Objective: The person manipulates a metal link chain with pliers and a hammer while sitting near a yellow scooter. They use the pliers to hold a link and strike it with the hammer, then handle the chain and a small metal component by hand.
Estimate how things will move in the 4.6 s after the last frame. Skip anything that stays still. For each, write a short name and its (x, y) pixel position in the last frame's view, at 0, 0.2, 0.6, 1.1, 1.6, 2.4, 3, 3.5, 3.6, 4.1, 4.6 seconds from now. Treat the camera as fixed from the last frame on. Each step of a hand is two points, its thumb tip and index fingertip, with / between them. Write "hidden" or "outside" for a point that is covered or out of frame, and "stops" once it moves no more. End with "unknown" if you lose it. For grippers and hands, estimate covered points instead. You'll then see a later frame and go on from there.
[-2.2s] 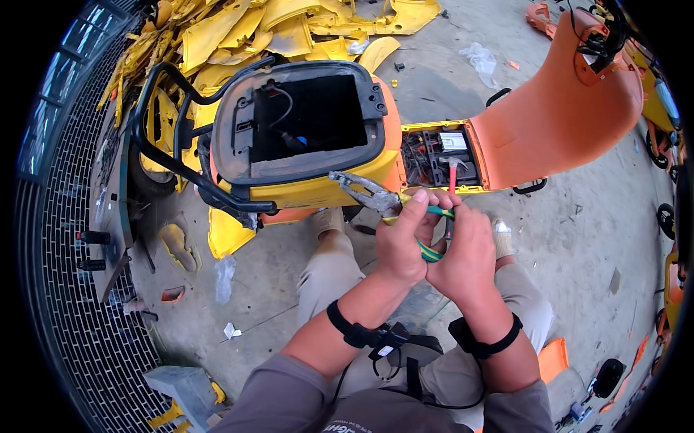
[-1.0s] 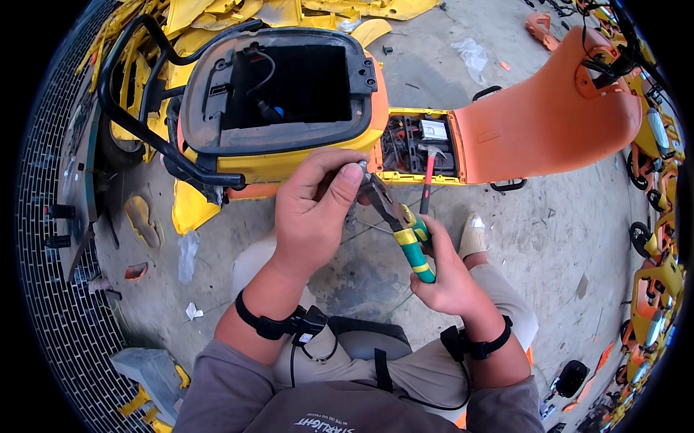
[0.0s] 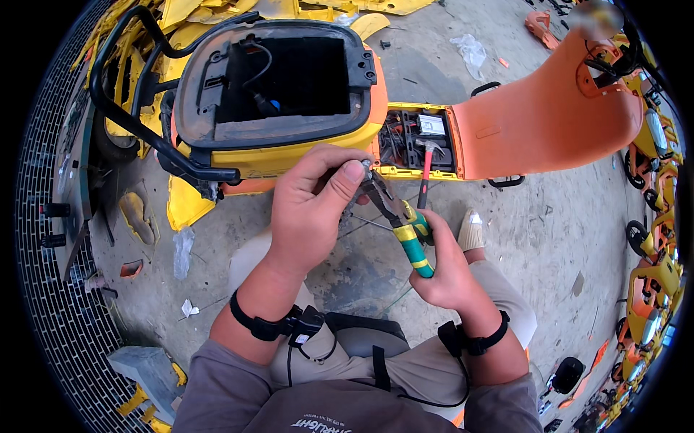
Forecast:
green and yellow pliers: (401, 221) (400, 221) (389, 256) (376, 277) stops
silver chain loop: (365, 173) (363, 169) (370, 190) (377, 210) (369, 204) (387, 221) (405, 217) (427, 191) (429, 190) (418, 191) (456, 248)
red-handled claw hammer: (426, 170) (426, 170) (426, 170) (426, 170) (427, 167) (549, 300) (555, 209) (576, 198) (577, 199) (563, 191) (533, 199)
left hand: (359, 167)/(368, 155) (355, 158)/(365, 156) (349, 157)/(351, 158) (363, 173)/(372, 176) (360, 168)/(369, 172) (368, 198)/(393, 179) (403, 185)/(421, 209) (432, 199)/(437, 190) (433, 200)/(439, 190) (407, 186)/(426, 187) (440, 274)/(448, 258)
right hand: (419, 271)/(421, 210) (417, 275)/(415, 217) (409, 278)/(403, 264) (382, 256)/(390, 254) (420, 182)/(419, 187) (452, 203)/(441, 173) (428, 195)/(424, 190) (468, 179)/(465, 180) (465, 181)/(461, 180) (454, 180)/(450, 180) (445, 177)/(443, 176)

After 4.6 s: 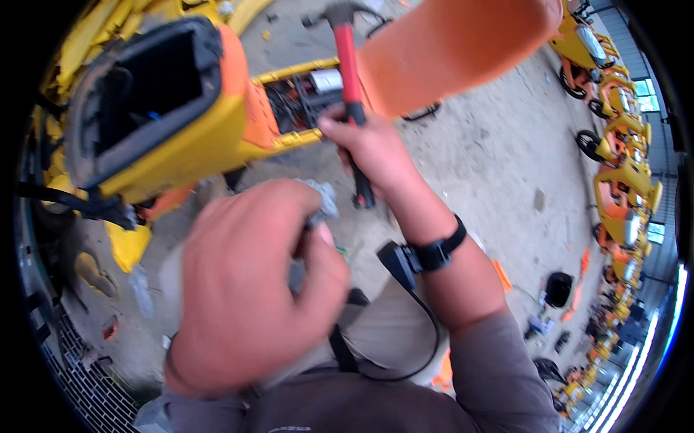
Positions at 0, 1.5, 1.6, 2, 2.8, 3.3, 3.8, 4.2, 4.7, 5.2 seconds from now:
silver chain loop: (319, 201) hidden hidden hidden (226, 165) (203, 205) (229, 193) (214, 232) (217, 364) (215, 365)
red-handled claw hammer: (351, 92) (338, 99) (336, 118) (329, 146) (355, 106) (130, 228) (246, 178) (284, 223) (271, 203) (275, 207)
left hand: (308, 239)/(311, 217) (335, 347)/(333, 340) (342, 351)/(340, 344) (371, 364)/(368, 357) (233, 178)/(243, 169) (209, 207)/(214, 201) (236, 197)/(239, 189) (232, 246)/(217, 228) outside/(207, 355) outside/(206, 365)
right hand: (324, 125)/(325, 125) (364, 102)/(359, 99) (360, 104)/(355, 100) (350, 110)/(347, 108) (358, 93)/(352, 94) (283, 117)/(281, 120) (319, 126)/(313, 129) (314, 223)/(317, 224) (304, 180)/(303, 180) (302, 182)/(303, 183)

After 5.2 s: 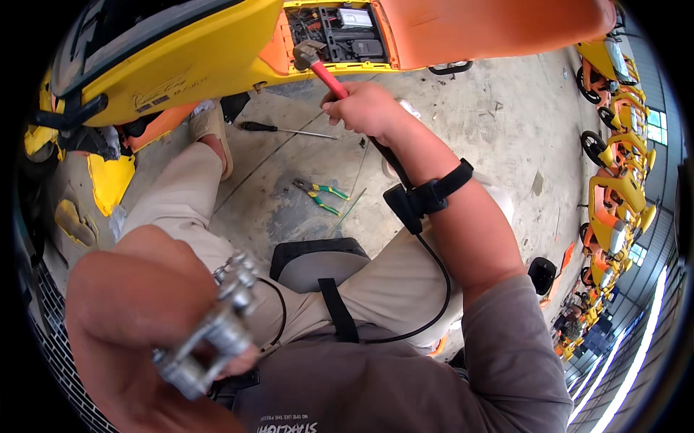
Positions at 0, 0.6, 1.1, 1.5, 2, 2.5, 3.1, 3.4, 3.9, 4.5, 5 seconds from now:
silver chain loop: (215, 328) (229, 152) (271, 80) (314, 70) (295, 68) (173, 116) (127, 112) (125, 106) (121, 107) stops
red-handled claw hammer: (338, 90) (333, 85) (387, 55) (373, 40) (372, 44) (259, 48) (165, 70) (145, 71) (122, 53) (119, 63) (122, 66)
left hand: outside/(204, 332) (284, 233)/(249, 143) (278, 107)/(286, 83) (315, 101)/(315, 70) (287, 79)/(284, 65) (141, 99)/(160, 101) (102, 106)/(122, 113) (100, 104)/(120, 105) (99, 106)/(119, 104) stops
right hand: (324, 107)/(323, 108) (321, 103)/(320, 104) (345, 61)/(332, 61) (324, 67)/(311, 50) (316, 71)/(317, 68) (244, 54)/(241, 48) (156, 88)/(163, 60) (142, 95)/(144, 57) (121, 81)/(119, 48) stops

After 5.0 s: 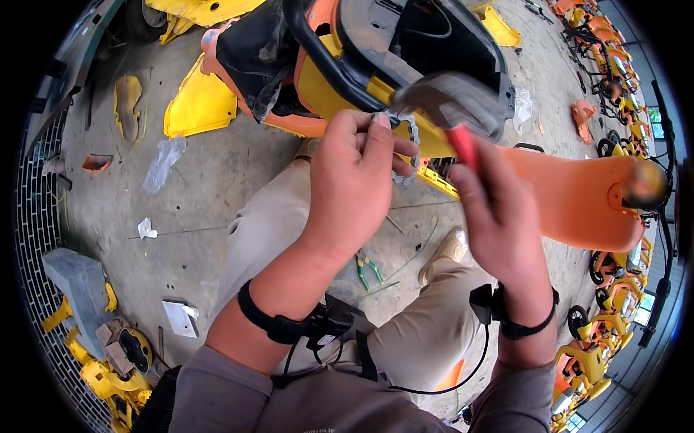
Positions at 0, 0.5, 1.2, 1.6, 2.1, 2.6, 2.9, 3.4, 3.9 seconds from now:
red-handled claw hammer: (464, 152) (458, 151) (462, 148) (459, 148) (454, 144) (482, 144) (489, 135) (463, 145) (513, 121)
left hand: (385, 118)/(392, 131) (384, 117)/(391, 131) (382, 116)/(391, 130) (382, 117)/(394, 130) (376, 122)/(402, 138) (377, 125)/(400, 137) (376, 126)/(398, 135) (379, 129)/(400, 137) (372, 131)/(397, 139)
right hand: (463, 170)/(466, 134) (454, 170)/(456, 137) (458, 164)/(461, 137) (449, 165)/(452, 142) (447, 161)/(449, 136) (463, 162)/(462, 137) (472, 153)/(469, 134) (467, 156)/(466, 139) (474, 145)/(473, 136)

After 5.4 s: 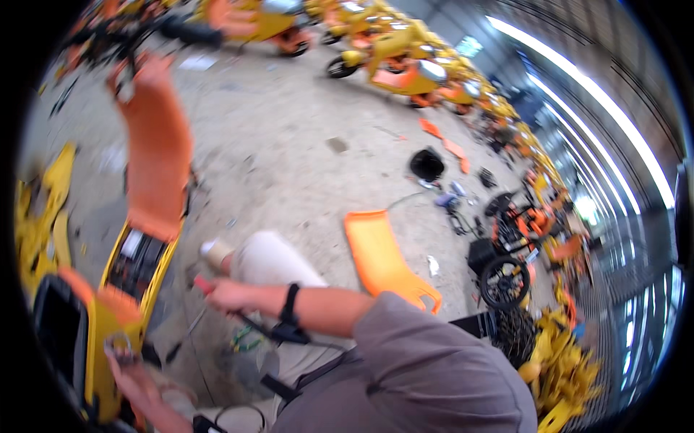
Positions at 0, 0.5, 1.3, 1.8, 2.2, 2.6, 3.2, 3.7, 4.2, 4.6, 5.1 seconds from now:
silver chain loop: (120, 347) (128, 334) (134, 330) (138, 328) (137, 330) (115, 328) (100, 386) (102, 393) stops
red-handled claw hammer: (215, 292) (199, 293) (197, 297) (196, 296) (197, 301) (196, 292) (115, 336) (107, 369) (74, 368) (72, 374) (71, 366)
left hand: (105, 351)/(108, 341) (113, 325)/(121, 324) (119, 316)/(129, 316) (121, 317)/(132, 314) (122, 321)/(131, 317) (119, 331)/(120, 321) (96, 394)/(94, 383) (97, 400)/(98, 392) (99, 403)/(95, 392) (103, 407)/(102, 395) (102, 404)/(100, 397)
right hand: (209, 302)/(210, 301) (203, 301)/(201, 307) (205, 306)/(198, 301) (203, 308)/(201, 308) (203, 312)/(201, 312) (189, 300)/(184, 289) (127, 354)/(128, 351) (121, 385)/(117, 374) (97, 391)/(86, 374) (91, 388)/(82, 374) (84, 378)/(80, 365)

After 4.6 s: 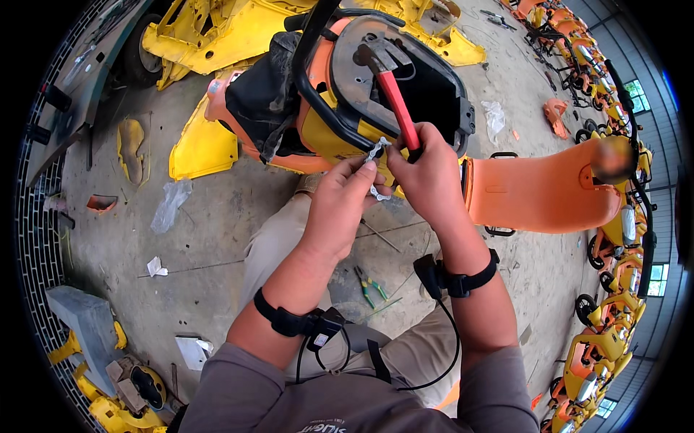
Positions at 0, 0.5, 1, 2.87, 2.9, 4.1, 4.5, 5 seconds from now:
red-handled claw hammer: (404, 122) (429, 133) (438, 181) (474, 161) (483, 161) (444, 179) (473, 148) (446, 172)
right hand: (392, 152)/(406, 142) (421, 155)/(427, 149) (442, 203)/(445, 199) (466, 190)/(465, 183) (464, 193)/(464, 188) (447, 200)/(453, 199) (464, 188)/(466, 182) (448, 195)/(457, 196)

